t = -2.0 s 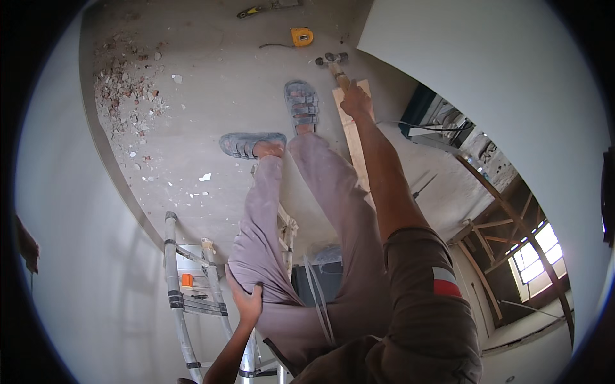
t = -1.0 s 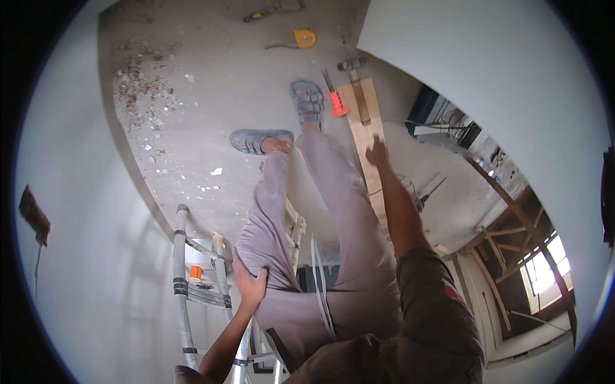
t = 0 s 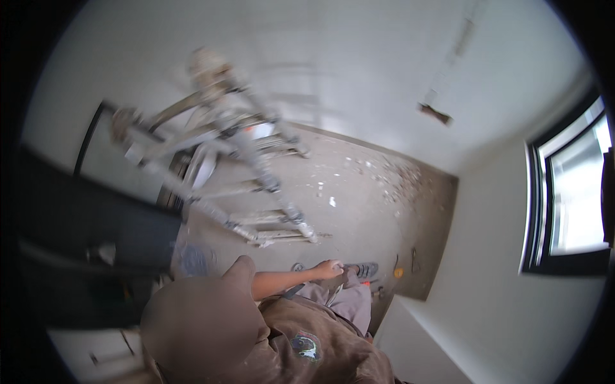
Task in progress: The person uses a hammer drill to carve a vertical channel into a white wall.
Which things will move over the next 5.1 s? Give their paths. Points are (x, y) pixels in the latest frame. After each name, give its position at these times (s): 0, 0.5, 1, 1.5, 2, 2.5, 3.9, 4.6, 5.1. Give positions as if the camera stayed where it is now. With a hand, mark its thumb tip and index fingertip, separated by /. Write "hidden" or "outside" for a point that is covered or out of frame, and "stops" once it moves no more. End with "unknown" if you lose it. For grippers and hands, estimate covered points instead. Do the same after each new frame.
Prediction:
left hand: (342, 271)/(342, 267) (229, 307)/(229, 310) (301, 323)/(305, 325) (256, 315)/(260, 315) (293, 299)/(294, 302) (287, 291)/(285, 290) (267, 280)/(270, 280) (288, 293)/(290, 293) (293, 292)/(296, 293)
right hand: (361, 327)/(362, 326) (355, 251)/(357, 249) (322, 231)/(324, 230) (321, 237)/(323, 236) (322, 231)/(324, 231) (327, 234)/(327, 234) (317, 238)/(318, 236) (337, 244)/(337, 243) (308, 241)/(310, 240)

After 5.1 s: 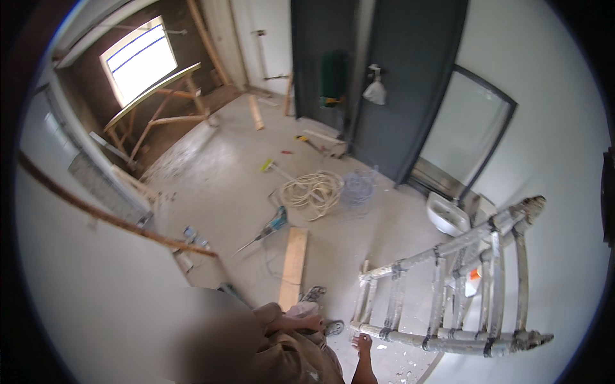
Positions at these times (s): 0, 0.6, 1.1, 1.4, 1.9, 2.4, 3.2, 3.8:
left hand: (318, 323)/(314, 321) (311, 303)/(308, 302) (308, 308)/(306, 307) (259, 323)/(256, 323) (248, 320)/(247, 321) (214, 248)/(213, 245) (207, 298)/(209, 303) (236, 252)/(231, 254)
right hand: (359, 332)/(359, 333) (356, 346)/(357, 346) (356, 344)/(356, 344) (356, 341)/(357, 340) (347, 297)/(348, 295) (312, 295)/(314, 295) (262, 229)/(266, 231) (285, 244)/(287, 246)

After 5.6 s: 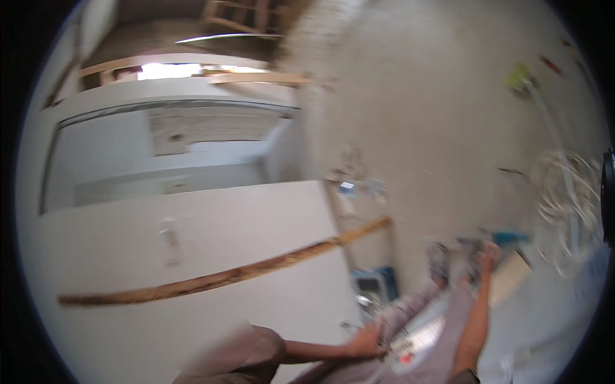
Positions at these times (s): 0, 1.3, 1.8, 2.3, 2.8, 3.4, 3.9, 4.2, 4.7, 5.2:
teal corded hammer drill: (500, 238) (501, 255) (481, 288) outside hidden hidden hidden hidden hidden hidden
left hand: (386, 347)/(380, 317) outside outside (425, 307)/(437, 320) unknown
right hand: (481, 252)/(488, 241) (515, 270)/(509, 273) (475, 280)/(475, 286) outside outside outside outside outside outside outside

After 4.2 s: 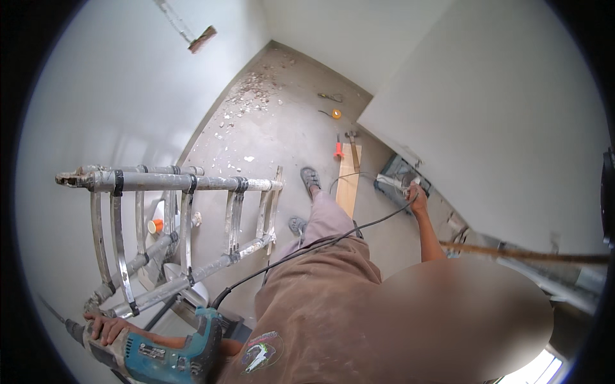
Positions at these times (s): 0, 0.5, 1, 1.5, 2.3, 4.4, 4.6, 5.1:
teal corded hammer drill: (142, 354) (144, 320) (155, 327) (133, 231) (181, 56) (236, 51) stops
left hand: (125, 345)/(109, 316) (112, 324)/(82, 273) (119, 326)/(106, 268) (86, 231)/(91, 166) (129, 61)/(149, 39) (215, 42)/(223, 46) (213, 42)/(223, 45) (215, 50)/(227, 55)
right hand: (411, 182)/(408, 191) (461, 152)/(432, 162) (498, 19)/(460, 24) outside (316, 51)/(289, 25) (263, 66)/(262, 50) (259, 62)/(259, 45) (251, 58)/(253, 39)

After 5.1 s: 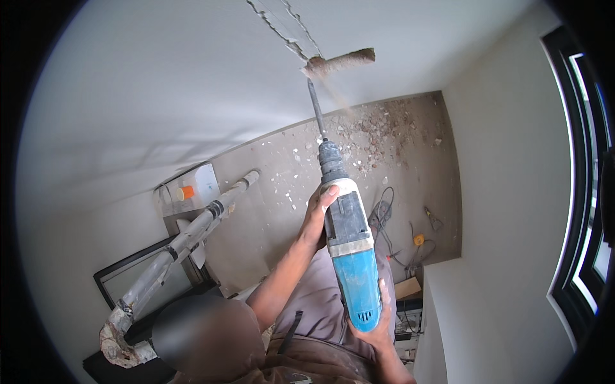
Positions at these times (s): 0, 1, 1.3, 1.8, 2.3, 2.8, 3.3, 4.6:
teal corded hammer drill: (350, 242) (333, 215) (344, 244) (357, 222) (359, 228) (357, 245) (350, 236) (312, 218)
left hand: (331, 185)/(348, 186) (318, 158)/(338, 167) (338, 188)/(347, 187) (343, 157)/(358, 163) (341, 162)/(354, 166) (341, 173)/(352, 170) (335, 169)/(352, 174) (295, 140)/(328, 156)
right hand: (348, 311)/(385, 279) (326, 310)/(365, 267) (329, 325)/(369, 290) (349, 318)/(388, 271) (347, 315)/(391, 275) (354, 315)/(378, 293) (341, 331)/(382, 282) (297, 314)/(346, 272)

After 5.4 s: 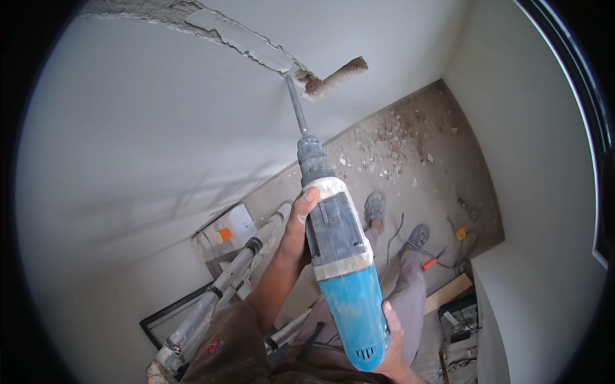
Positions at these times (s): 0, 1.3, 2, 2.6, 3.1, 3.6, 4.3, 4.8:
teal corded hammer drill: (342, 257) (403, 225) (395, 249) (375, 225) (332, 243) (369, 263) (398, 186) (343, 272)
left hand: (303, 185)/(339, 188) (343, 141)/(381, 145) (332, 153)/(376, 158) (320, 135)/(361, 138) (292, 156)/(337, 164) (320, 163)/(365, 168) (321, 87)/(368, 97) (296, 169)/(340, 173)
right hand: (351, 334)/(362, 303) (422, 352)/(473, 270) (414, 364)/(462, 298) (399, 363)/(449, 284) (346, 355)/(383, 304) outside/(428, 325) (434, 368)/(490, 253) (355, 381)/(402, 329)

